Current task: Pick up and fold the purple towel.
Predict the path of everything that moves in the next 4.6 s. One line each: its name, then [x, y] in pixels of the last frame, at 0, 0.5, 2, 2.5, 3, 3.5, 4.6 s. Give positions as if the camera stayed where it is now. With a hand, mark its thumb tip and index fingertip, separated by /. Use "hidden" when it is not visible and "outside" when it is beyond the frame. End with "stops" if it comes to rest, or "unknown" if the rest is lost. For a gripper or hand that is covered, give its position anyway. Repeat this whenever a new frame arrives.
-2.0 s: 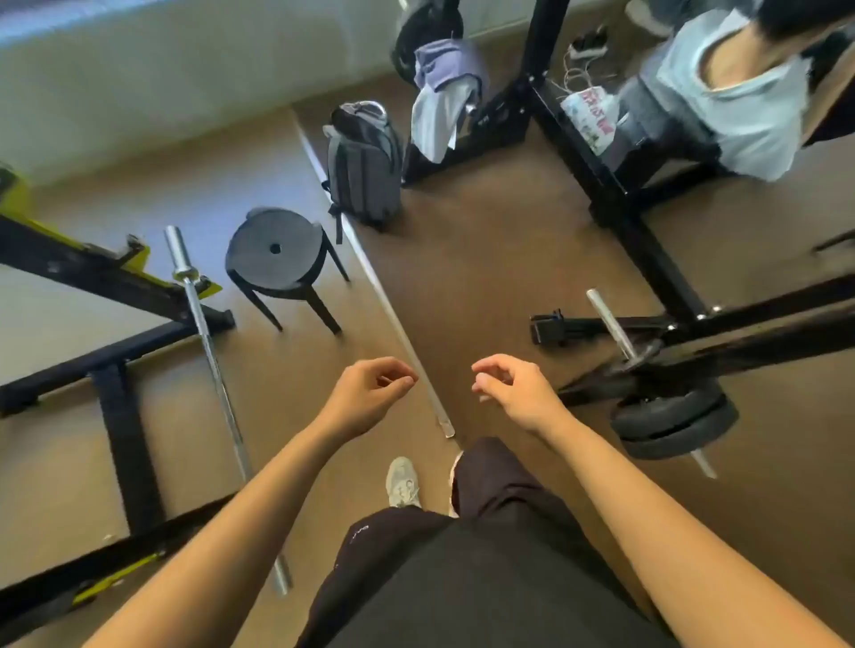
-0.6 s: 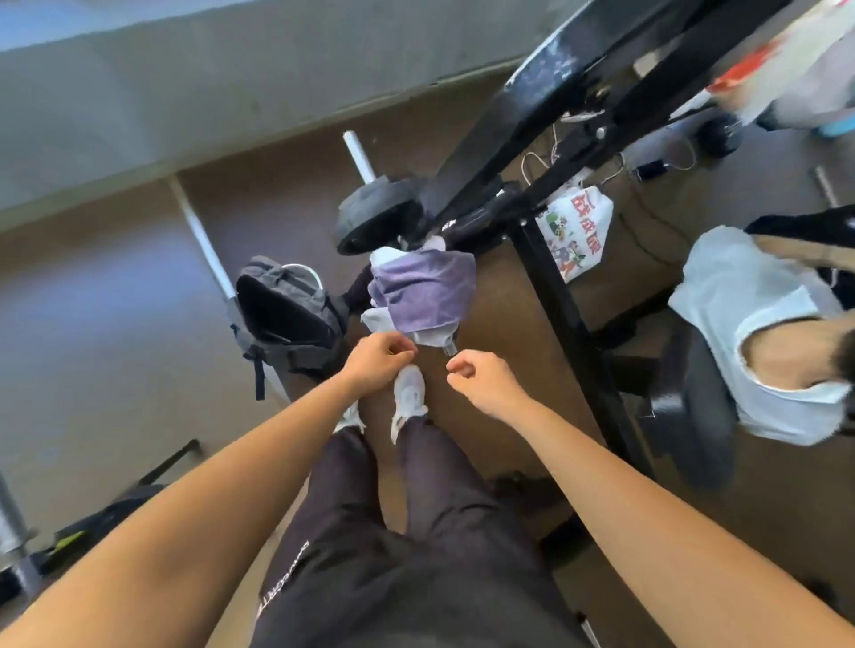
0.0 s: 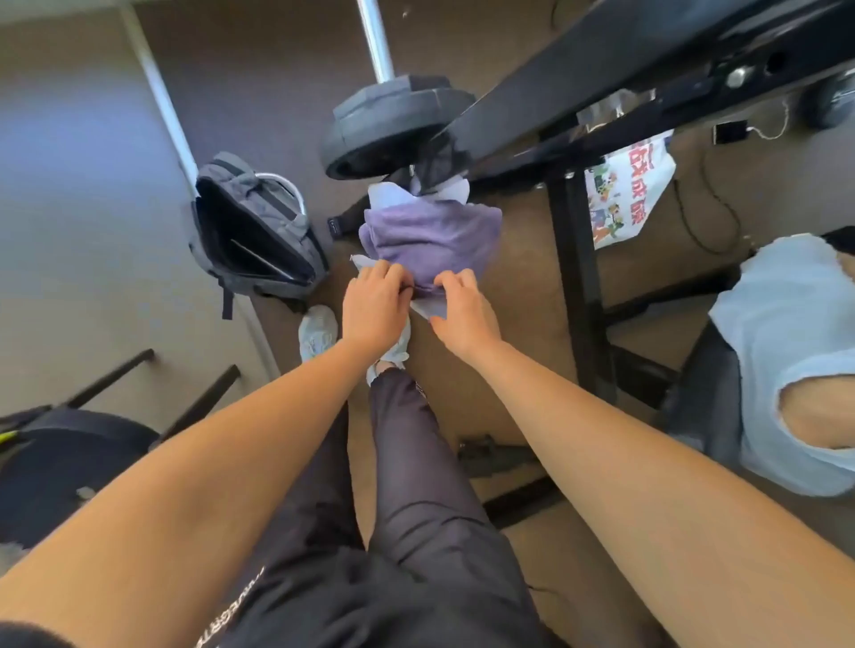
purple towel: [430, 240] [445, 271] [44, 151] outside [106, 261] [65, 352] [144, 336]
left hand: [401, 289]/[399, 289] [434, 269]/[436, 246] outside outside [95, 234]/[101, 226] [36, 350]/[39, 344] [125, 327]/[137, 327]
right hand: [436, 319]/[440, 293] [478, 268]/[478, 278] [322, 203]/[323, 205] outside [104, 248]/[114, 243] [51, 354]/[54, 374] [158, 330]/[147, 329]

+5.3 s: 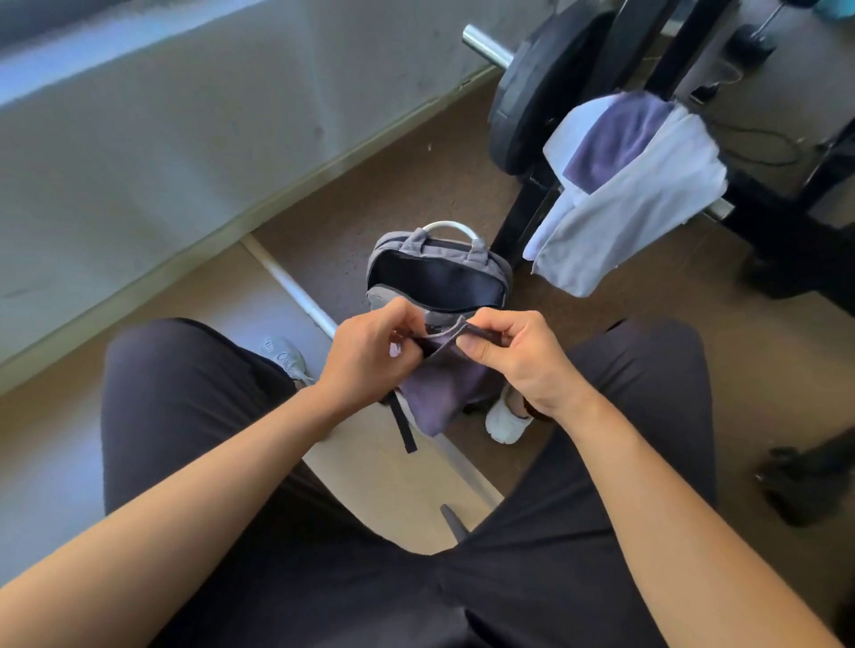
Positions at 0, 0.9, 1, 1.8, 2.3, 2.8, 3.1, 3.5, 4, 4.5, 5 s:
purple towel: [441, 381] [471, 348] [476, 350] [498, 346] [499, 356] [495, 340] [501, 334] [517, 325] [532, 311] [522, 316] [528, 304]
left hand: [406, 345]/[416, 331] [401, 393]/[406, 385] [408, 403]/[413, 390] [449, 390]/[448, 352] [434, 401]/[430, 377] [406, 370]/[380, 367] [401, 388]/[385, 378] [442, 394]/[463, 374] [488, 376]/[513, 332] [470, 350]/[461, 347] [440, 347]/[452, 351]
right hand: [459, 341]/[451, 339] [523, 278]/[519, 278] [530, 276]/[515, 274] [534, 267]/[524, 265] [541, 282]/[537, 276] [570, 258]/[562, 280] [567, 259]/[548, 265] [562, 267]/[544, 265] [556, 251]/[534, 251] [544, 242]/[527, 240] [565, 215]/[548, 210]

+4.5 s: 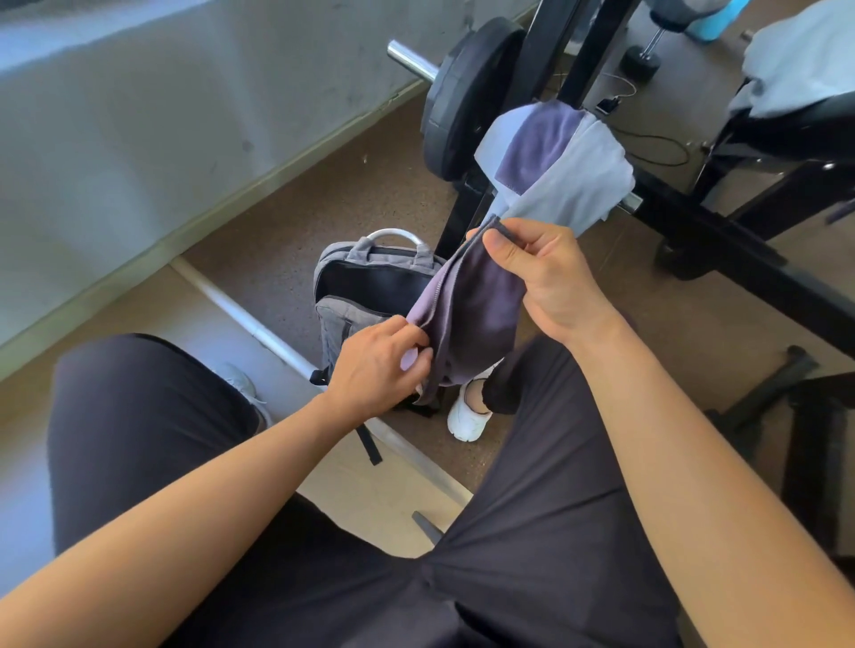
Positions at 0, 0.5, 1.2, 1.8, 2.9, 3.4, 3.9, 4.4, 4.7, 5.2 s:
purple towel: [473, 310] [477, 298] [488, 280] [411, 316] [380, 355] [370, 352] [402, 351] [405, 339] [420, 337] [429, 311]
left hand: [427, 349]/[418, 348] [398, 350]/[410, 352] [438, 362]/[416, 365] [307, 292]/[305, 291] [370, 325]/[365, 326] [387, 346]/[379, 326] [381, 345]/[393, 332] [336, 380]/[364, 378] [353, 402]/[381, 384] [353, 360]/[362, 348]
right hand: [486, 237]/[470, 236] [503, 211]/[487, 207] [524, 184]/[507, 186] [522, 228]/[511, 245] [404, 323]/[405, 319] [392, 334]/[390, 310] [416, 319]/[404, 306] [467, 277]/[452, 277] [484, 260]/[471, 257] [509, 251]/[513, 249]

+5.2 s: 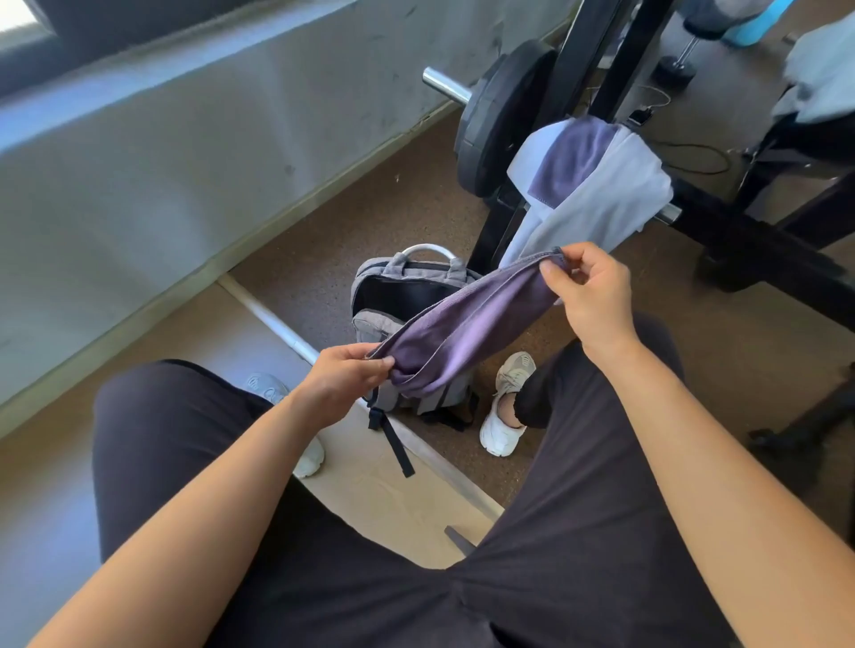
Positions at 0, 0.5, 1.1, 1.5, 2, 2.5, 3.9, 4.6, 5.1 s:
purple towel: [465, 323] [472, 313] [470, 292] [457, 310] [468, 312] [497, 326] [418, 336] [410, 364] [425, 375]
left hand: [390, 370]/[400, 359] [393, 361]/[380, 369] [433, 362]/[429, 350] [390, 364]/[382, 366] [377, 360]/[372, 345] [440, 391]/[441, 348] [322, 313]/[327, 325] [362, 313]/[356, 335] [414, 345]/[425, 331]
right hand: [545, 264]/[549, 262] [524, 251]/[525, 244] [516, 213]/[515, 206] [507, 233]/[507, 231] [527, 256]/[524, 241] [537, 263]/[536, 246] [502, 281]/[508, 291] [461, 312]/[463, 321] [421, 326]/[422, 328]

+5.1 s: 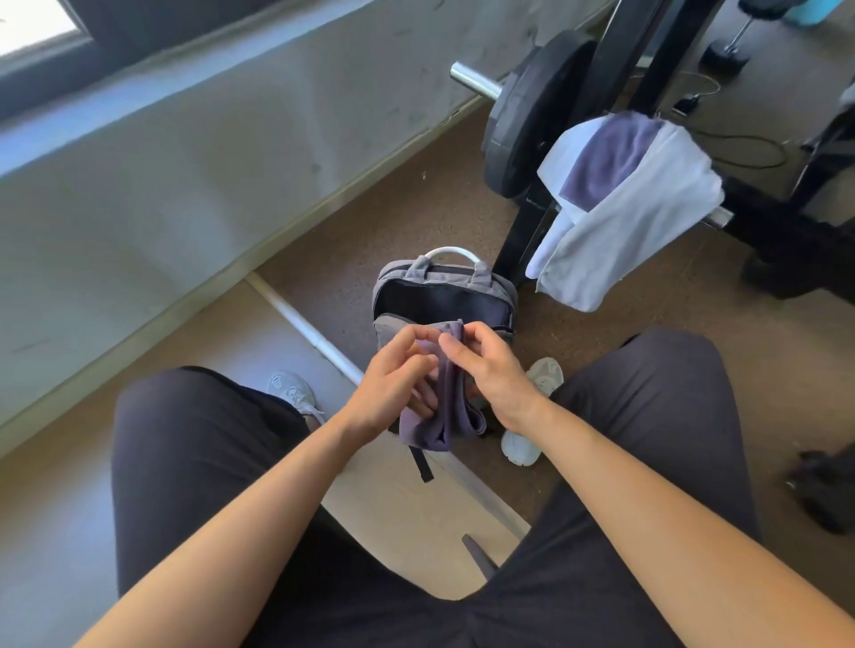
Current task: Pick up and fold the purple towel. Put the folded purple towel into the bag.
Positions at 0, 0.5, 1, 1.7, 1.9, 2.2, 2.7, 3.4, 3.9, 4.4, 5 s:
purple towel: [444, 390] [441, 362] [435, 351] [440, 354] [431, 374] [434, 367] [461, 334] [448, 288] [437, 331] [467, 354] [456, 356]
left hand: [433, 360]/[445, 344] [410, 326]/[421, 336] [416, 347]/[414, 333] [384, 346]/[385, 342] [398, 335]/[375, 366] [427, 388]/[397, 358] [447, 366]/[453, 319] [435, 314]/[433, 295] [423, 348]/[415, 334] [456, 368]/[449, 358] [460, 375]/[469, 368]
right hand: [441, 339]/[442, 340] [468, 327]/[454, 308] [457, 354]/[447, 341] [481, 344]/[464, 328] [472, 333]/[463, 368] [455, 394]/[463, 374] [477, 365]/[465, 345] [474, 320]/[470, 292] [478, 363]/[484, 293] [481, 379]/[490, 295] [479, 384]/[479, 299]

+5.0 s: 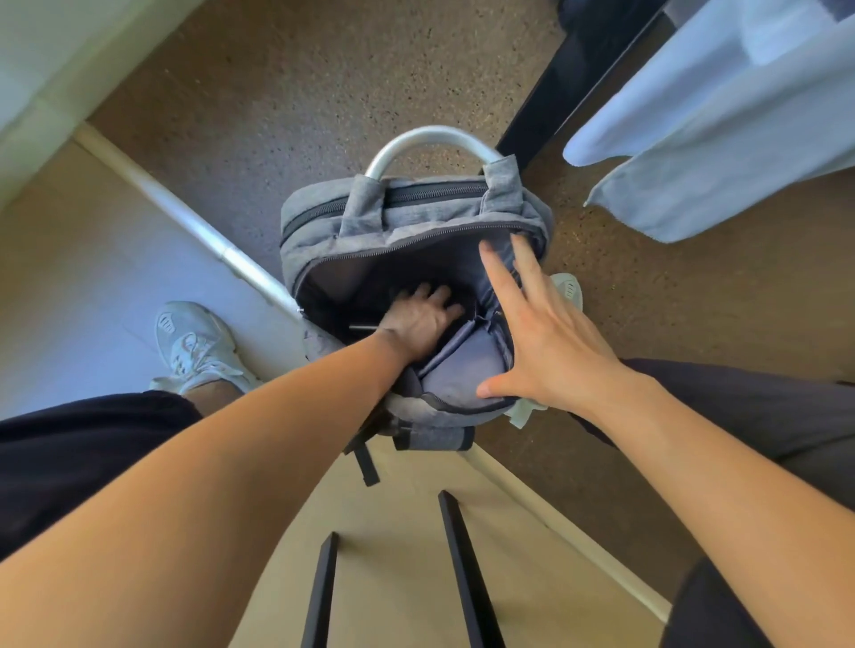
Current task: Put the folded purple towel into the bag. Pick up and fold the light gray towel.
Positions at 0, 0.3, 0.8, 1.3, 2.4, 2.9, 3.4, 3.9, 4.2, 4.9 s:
purple towel: [434, 305] [432, 310] [452, 334] hidden hidden hidden hidden hidden hidden hidden
light gray towel: [741, 144] [741, 144] [741, 144] [741, 144] outside [718, 321] [522, 512] [447, 545] [462, 486] [410, 422]
left hand: [440, 321]/[454, 306] [441, 351]/[458, 310] [439, 295]/[449, 289] [602, 238]/[638, 249] outside outside [537, 587]/[516, 623] outside [247, 544]/[236, 600] outside
right hand: [474, 394]/[484, 238] [480, 398]/[483, 245] [485, 360]/[479, 259] outside outside outside [715, 619]/[755, 574] outside/[451, 589] [564, 514]/[525, 460] [697, 453]/[655, 416]

